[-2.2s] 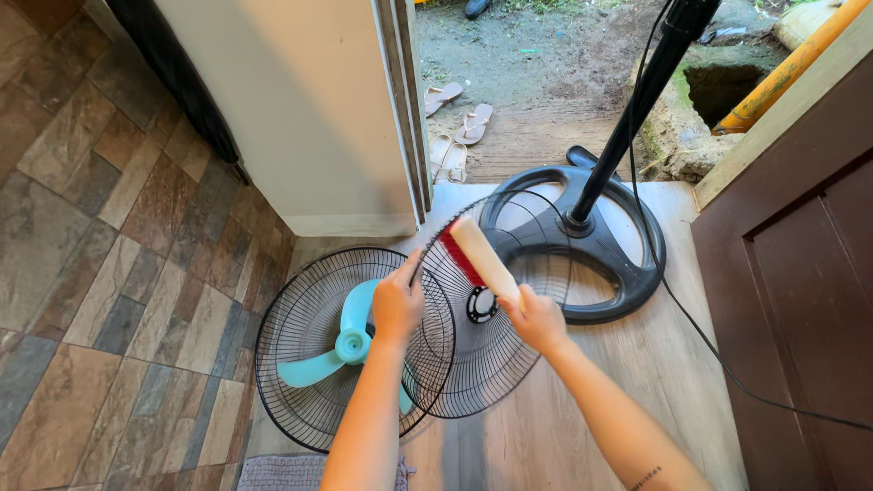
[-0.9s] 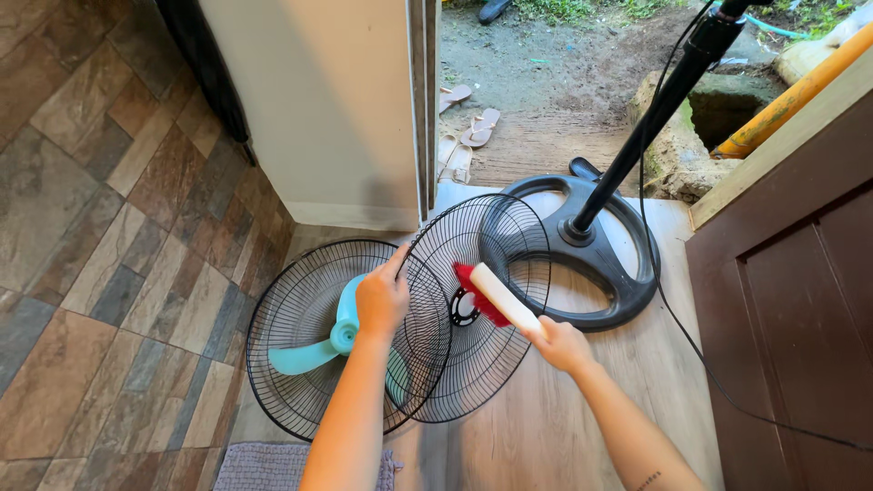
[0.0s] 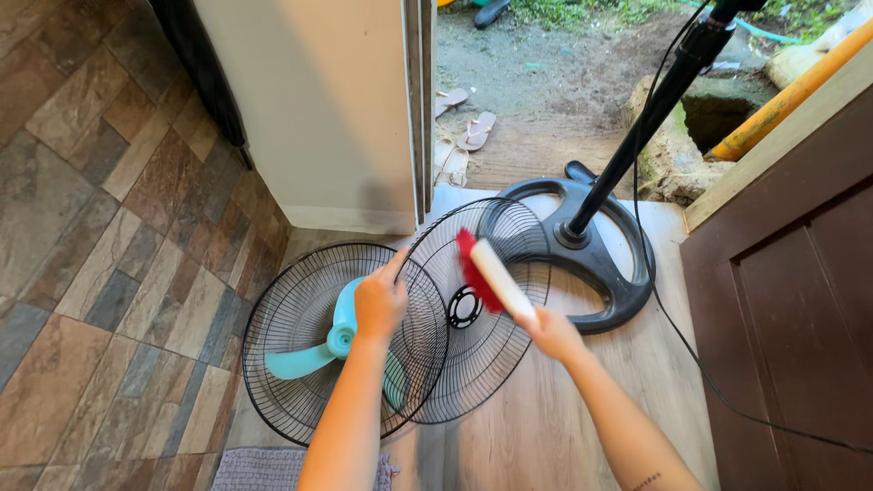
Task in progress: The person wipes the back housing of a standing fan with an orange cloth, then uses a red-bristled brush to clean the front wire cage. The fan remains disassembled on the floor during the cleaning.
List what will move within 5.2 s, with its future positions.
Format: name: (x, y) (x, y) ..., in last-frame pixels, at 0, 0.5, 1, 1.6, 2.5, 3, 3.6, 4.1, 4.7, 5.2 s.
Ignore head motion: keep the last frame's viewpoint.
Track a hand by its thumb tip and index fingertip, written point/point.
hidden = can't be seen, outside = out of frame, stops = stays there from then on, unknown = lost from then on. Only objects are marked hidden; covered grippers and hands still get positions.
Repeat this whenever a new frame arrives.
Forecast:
black wire fan cage with round center badge: (465, 308) (471, 304) (475, 308) (486, 298) (468, 266) (477, 274) (469, 269) (486, 298) (481, 333) (465, 278)
red-bristled hand brush: (491, 278) (503, 265) (505, 260) (445, 278) (438, 279) (462, 284) (433, 271) (478, 288) (457, 315) (500, 261)
left hand: (402, 277)/(406, 248) (406, 276)/(411, 249) (409, 275)/(413, 250) (417, 269)/(409, 245) (419, 257)/(406, 235) (415, 261)/(408, 240) (423, 257)/(412, 236) (423, 269)/(393, 245) (414, 282)/(403, 281) (424, 253)/(406, 228)
right hand: (520, 316)/(529, 315) (529, 306)/(536, 304) (531, 302)/(542, 305) (468, 328)/(475, 334) (451, 325)/(458, 335) (469, 322)/(470, 337) (455, 313)/(457, 328) (497, 330)/(509, 337) (494, 346)/(504, 347) (505, 293)/(498, 313)

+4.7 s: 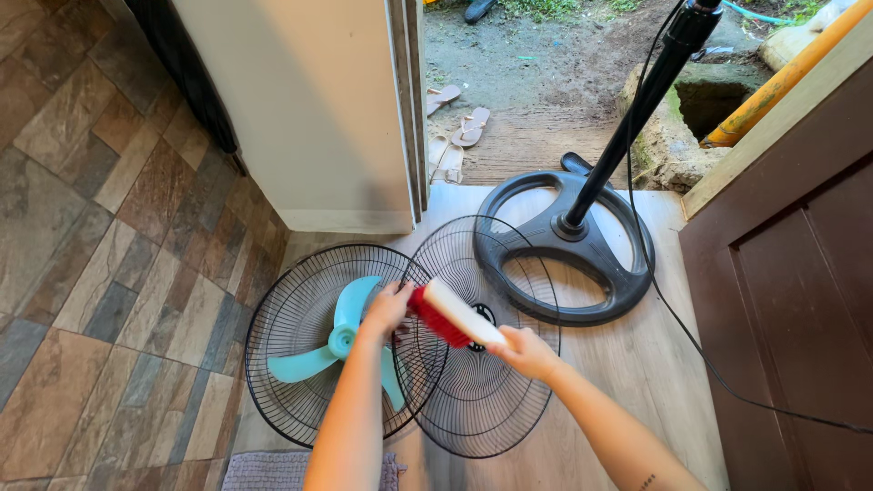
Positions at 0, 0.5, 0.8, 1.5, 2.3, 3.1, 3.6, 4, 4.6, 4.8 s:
black wire fan cage with round center badge: (477, 333) (459, 279) (483, 273) (458, 259) (447, 255) (451, 253) (501, 271) (477, 299) (448, 261) (452, 254)
red-bristled hand brush: (453, 315) (494, 260) (463, 235) (470, 289) (421, 251) (423, 287) (477, 297) (453, 328) (473, 282) (435, 265)
left hand: (408, 284)/(398, 283) (416, 256)/(397, 230) (434, 272)/(427, 230) (422, 273)/(421, 229) (412, 254)/(399, 228) (401, 253)/(394, 229) (424, 277)/(423, 237) (417, 265)/(402, 266) (404, 266)/(393, 215) (407, 267)/(401, 214)
right hand: (490, 346)/(501, 346) (501, 292)/(494, 312) (463, 267)/(455, 288) (467, 309)/(461, 335) (434, 296)/(428, 316) (435, 334)/(429, 351) (478, 337)/(479, 349) (476, 362)/(477, 368) (475, 317)/(471, 338) (437, 300)/(437, 322)

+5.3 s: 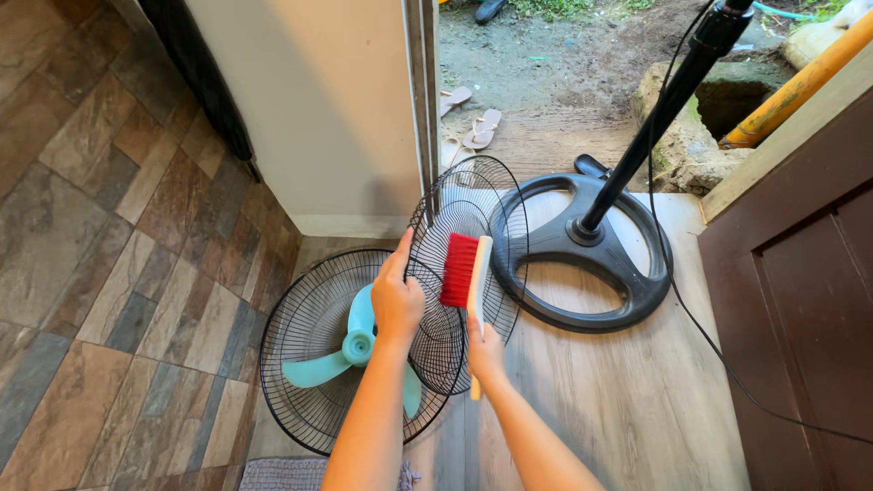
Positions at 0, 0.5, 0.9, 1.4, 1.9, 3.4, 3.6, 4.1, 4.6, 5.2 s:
black wire fan cage with round center badge: (467, 270) (476, 277) (486, 284) (482, 283) (495, 302) (454, 305) (454, 301) (448, 293) (449, 298) (466, 298)
red-bristled hand brush: (469, 282) (477, 286) (445, 265) (480, 276) (472, 268) (457, 292) (426, 271) (421, 300) (465, 325) (462, 308)
left hand: (407, 281)/(407, 231) (411, 283)/(412, 235) (415, 284)/(422, 241) (412, 283)/(415, 236) (458, 283)/(438, 251) (401, 286)/(401, 235) (400, 286)/(403, 238) (402, 257)/(388, 231) (410, 252)/(396, 231) (396, 282)/(402, 239)
right hand: (473, 315)/(470, 336) (479, 322)/(482, 339) (454, 309)/(446, 331) (484, 315)/(486, 329) (480, 310)/(475, 326) (463, 323)/(462, 343) (433, 321)/(433, 339) (434, 345)/(441, 354) (462, 356)/(464, 370) (469, 341)/(476, 354)

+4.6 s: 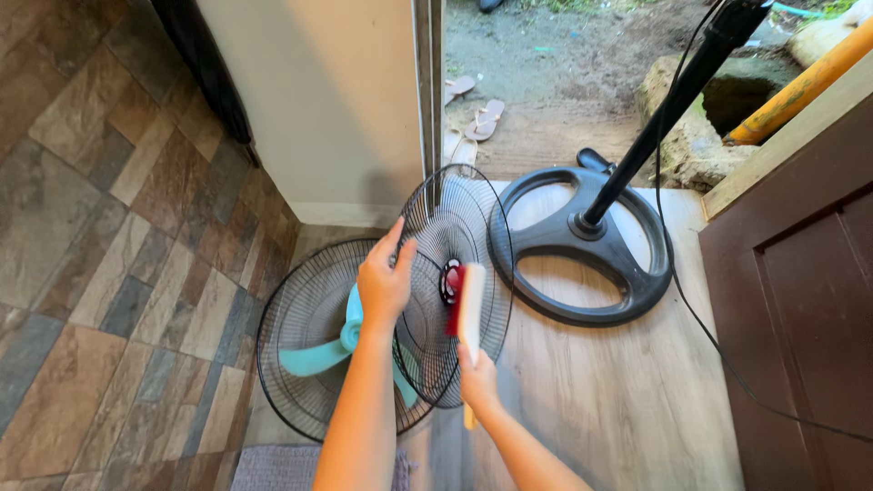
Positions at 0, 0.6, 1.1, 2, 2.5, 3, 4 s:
black wire fan cage with round center badge: (452, 284) (469, 285) (476, 250) (484, 277) (482, 283) (483, 284) (488, 296)
red-bristled hand brush: (467, 312) (463, 296) (503, 211) (492, 282) (491, 288) (483, 287) (506, 253)
left hand: (412, 237)/(399, 215) (398, 268)/(405, 224) (415, 265)/(422, 218) (418, 273)/(429, 228) (418, 273)/(430, 228) (414, 273)/(427, 229) (416, 277)/(432, 235)
right hand: (462, 343)/(465, 357) (470, 329)/(477, 342) (502, 263)/(511, 276) (487, 318)/(490, 329) (488, 327)/(491, 338) (483, 327)/(489, 337) (508, 291)/(512, 304)

